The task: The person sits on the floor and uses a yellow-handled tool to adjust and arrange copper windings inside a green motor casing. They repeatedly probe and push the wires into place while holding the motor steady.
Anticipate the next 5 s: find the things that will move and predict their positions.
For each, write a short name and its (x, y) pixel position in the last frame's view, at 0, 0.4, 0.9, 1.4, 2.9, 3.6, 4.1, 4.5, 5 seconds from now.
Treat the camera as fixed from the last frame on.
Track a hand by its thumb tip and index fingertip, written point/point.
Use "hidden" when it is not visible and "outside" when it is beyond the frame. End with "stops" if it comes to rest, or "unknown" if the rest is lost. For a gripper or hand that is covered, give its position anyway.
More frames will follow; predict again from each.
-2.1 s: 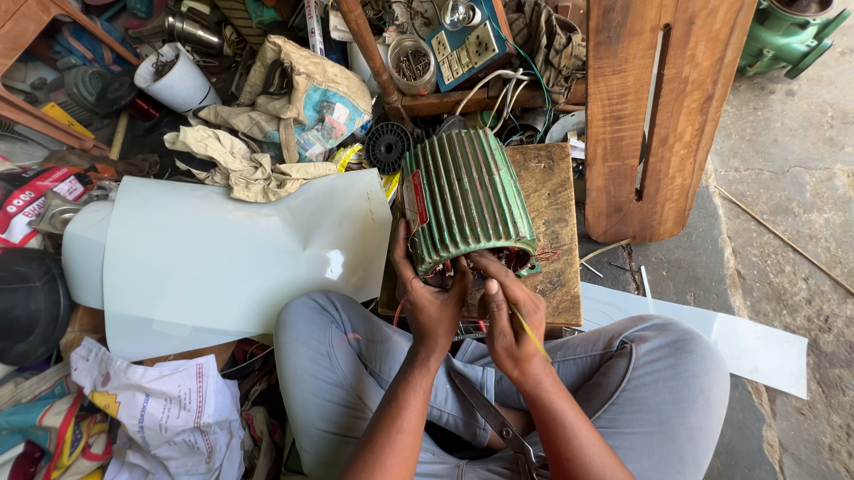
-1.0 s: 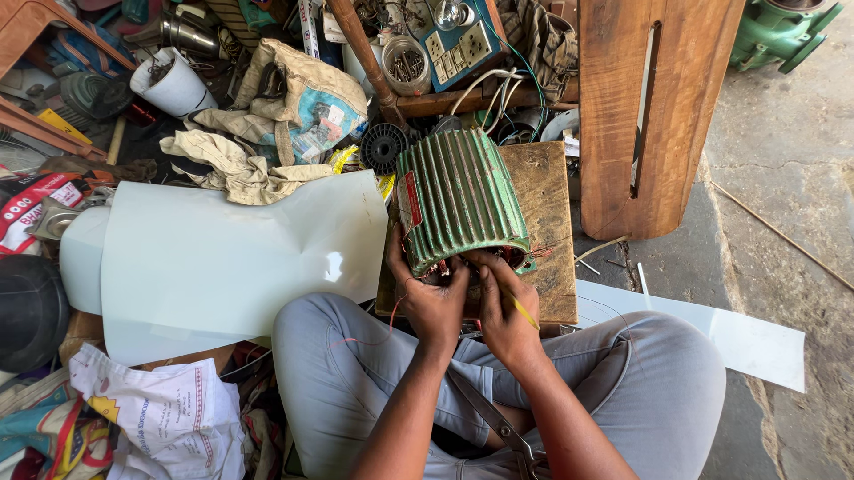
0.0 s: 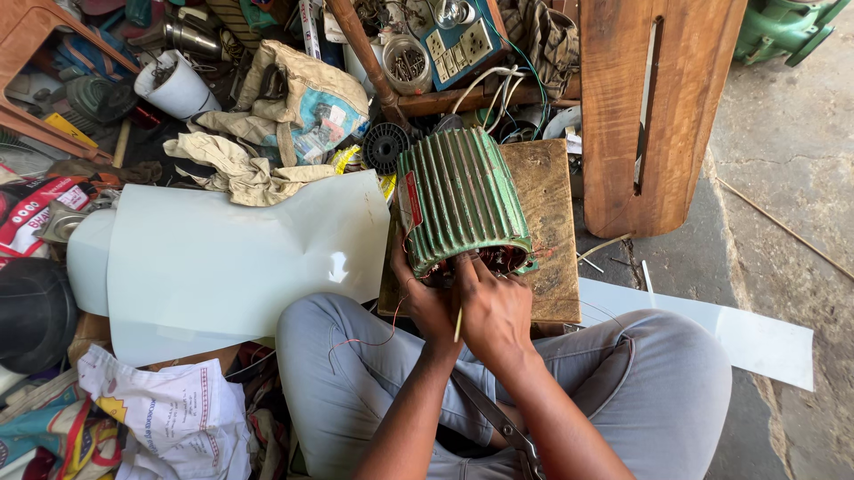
thin yellow stick tool: (460, 316) (462, 323) (505, 309) (526, 304) (504, 325) (479, 308) (502, 299) (472, 309) (457, 307)
left hand: (462, 257)/(398, 234) (458, 257)/(399, 238) (464, 255)/(403, 236) (458, 260)/(398, 234) (450, 261)/(395, 237) (457, 291)/(396, 227) (455, 255)/(399, 220) (458, 254)/(398, 219) (461, 271)/(392, 217)
right hand: (463, 283)/(463, 254) (467, 290)/(461, 258) (484, 277)/(473, 259) (494, 270)/(487, 256) (480, 283)/(476, 263) (467, 275)/(471, 261) (474, 258)/(473, 252) (459, 277)/(462, 266) (460, 281)/(455, 260)

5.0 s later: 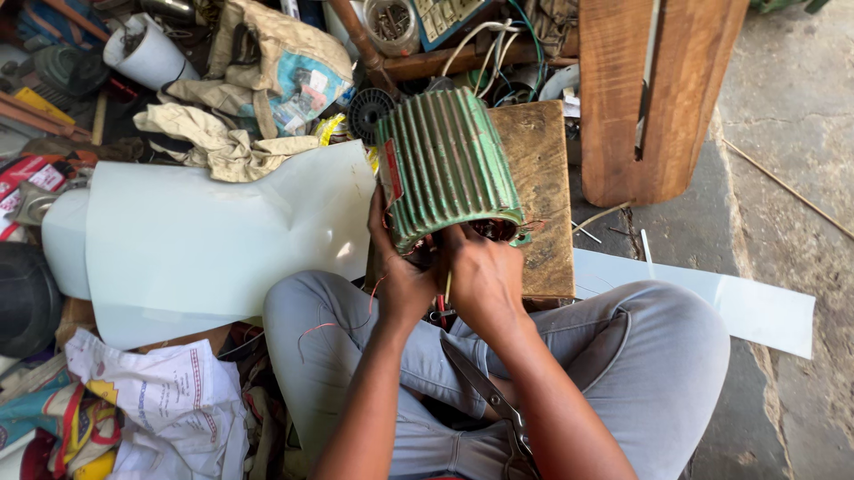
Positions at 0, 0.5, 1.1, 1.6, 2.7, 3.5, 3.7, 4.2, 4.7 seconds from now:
thin yellow stick tool: (448, 281) (447, 250) (478, 287) (480, 274) (447, 259) (474, 302) (464, 301) (532, 284) (505, 279)
right hand: (451, 254)/(445, 232) (445, 241)/(457, 245) (457, 251)/(461, 235) (460, 242)/(458, 228) (443, 245)/(451, 249) (460, 266)/(453, 233) (454, 273)/(453, 231) (528, 254)/(516, 224) (482, 255)/(481, 246)

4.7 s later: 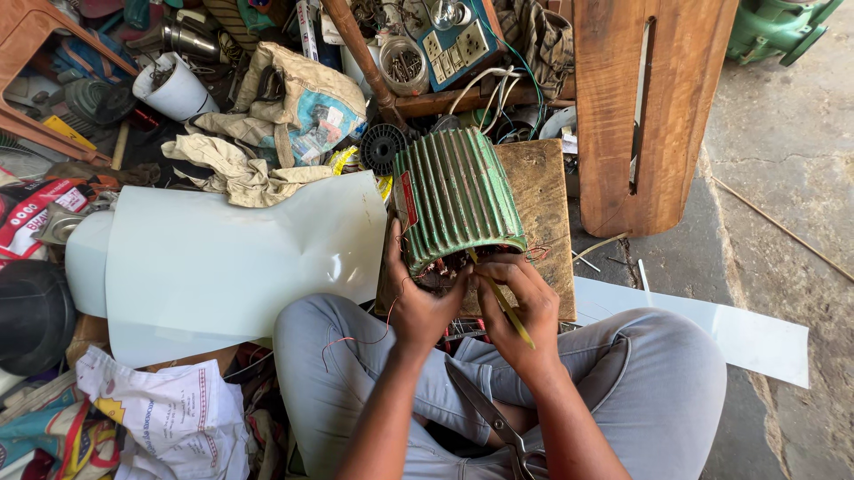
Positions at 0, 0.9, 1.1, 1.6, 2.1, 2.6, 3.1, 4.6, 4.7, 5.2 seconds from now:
green ribbed motor casing with copper windings: (458, 204) (471, 213) (471, 213) (454, 212) (455, 216) (497, 213) (473, 204) (421, 213) stops
thin yellow stick tool: (503, 301) (624, 221) (621, 219) (473, 137) (524, 189) (576, 242) (572, 132) (479, 231) (485, 237) (502, 241)
left hand: (466, 270)/(394, 225) (415, 137)/(434, 160) (405, 135)/(427, 149) (407, 139)/(430, 148) (471, 295)/(441, 267) (414, 138)/(450, 128) (394, 179)/(418, 168) (421, 307)/(409, 297) (521, 346)/(504, 314) (553, 333)/(476, 245)
right hand: (482, 279)/(482, 270) (612, 248)/(625, 219) (612, 249)/(623, 217) (486, 179)/(490, 145) (556, 64)/(555, 29) (522, 268)/(607, 230) (557, 153)/(590, 103) (492, 270)/(480, 223) (499, 271)/(487, 224) (514, 273)/(501, 228)

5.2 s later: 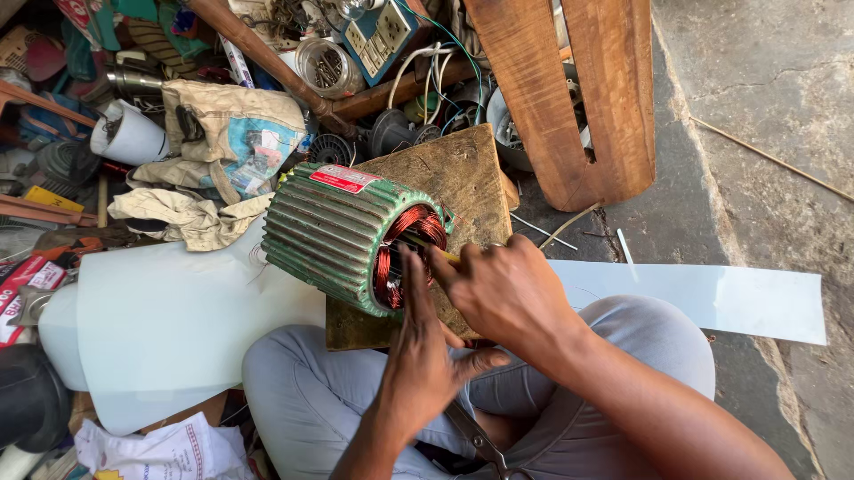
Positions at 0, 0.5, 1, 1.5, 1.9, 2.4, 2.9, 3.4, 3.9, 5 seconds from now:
thin yellow stick tool: (440, 253) (452, 266) (436, 255) (421, 245) (443, 266) (439, 297) (422, 286) (423, 297) (448, 303) (452, 302)
left hand: (497, 352)/(413, 261) (487, 324)/(406, 240) (459, 305)/(438, 276) (460, 307)/(448, 295) (456, 296)/(423, 249) (462, 298)/(414, 250) (479, 314)/(429, 273) (476, 316)/(452, 321) (481, 321)/(417, 264) (478, 318)/(417, 268)
right hand: (458, 286)/(438, 239) (472, 302)/(455, 257) (426, 280)/(406, 237) (419, 278)/(410, 244) (465, 304)/(446, 263) (437, 304)/(419, 279) (415, 273)/(393, 248) (413, 281)/(386, 255) (429, 283)/(407, 254) (431, 294)/(400, 260)

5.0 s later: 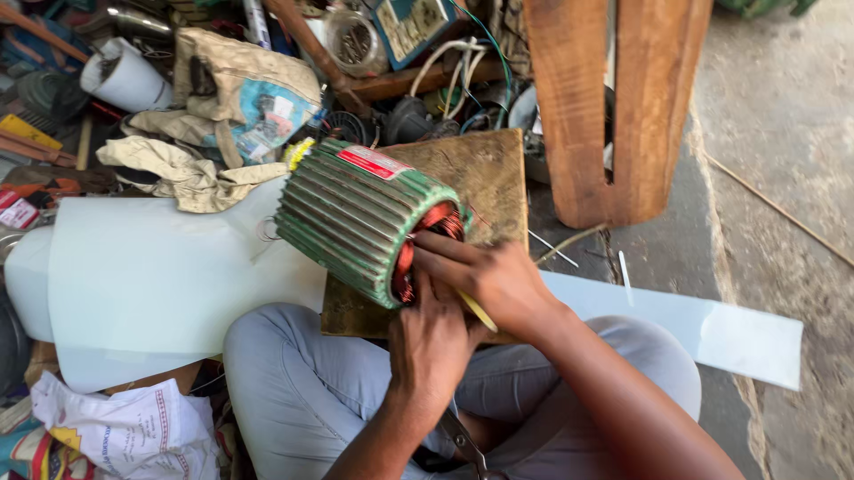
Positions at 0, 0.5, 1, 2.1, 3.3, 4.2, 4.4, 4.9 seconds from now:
thin yellow stick tool: (470, 301) (458, 306) (494, 332) (515, 318) (482, 328) (523, 353) (527, 315) (529, 323)
left hand: (489, 320)/(433, 262) (476, 325)/(427, 264) (495, 311)/(427, 243) (501, 316)/(440, 244) (466, 302)/(442, 256) (487, 305)/(445, 250) (508, 304)/(443, 243) (509, 296)/(449, 243)
right hand: (449, 291)/(422, 253) (450, 285)/(421, 248) (483, 303)/(455, 262) (497, 289)/(467, 267) (473, 290)/(447, 259) (491, 301)/(479, 278) (508, 294)/(493, 277) (506, 285)/(502, 275)

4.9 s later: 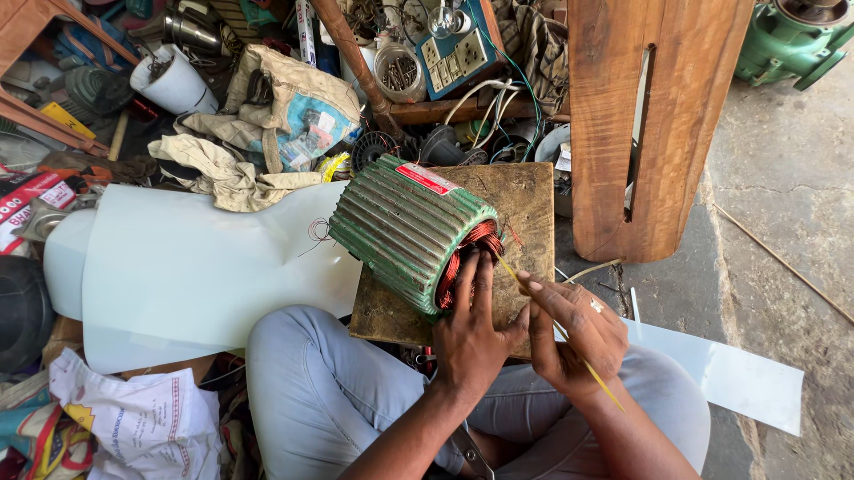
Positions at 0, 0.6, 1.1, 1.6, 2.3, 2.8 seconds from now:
thin yellow stick tool: (559, 331) (513, 305) (504, 311) (468, 332) (478, 339) (514, 321)
left hand: (531, 310)/(481, 254) (513, 310)/(478, 269) (508, 310)/(482, 271) (505, 325)/(485, 291) (458, 327)/(466, 293) (496, 315)/(482, 258)
right hand: (538, 294)/(537, 283) (489, 290)/(468, 255) (483, 291)/(467, 249) (474, 303)/(471, 251) (496, 322)/(497, 272) (505, 309)/(509, 274)

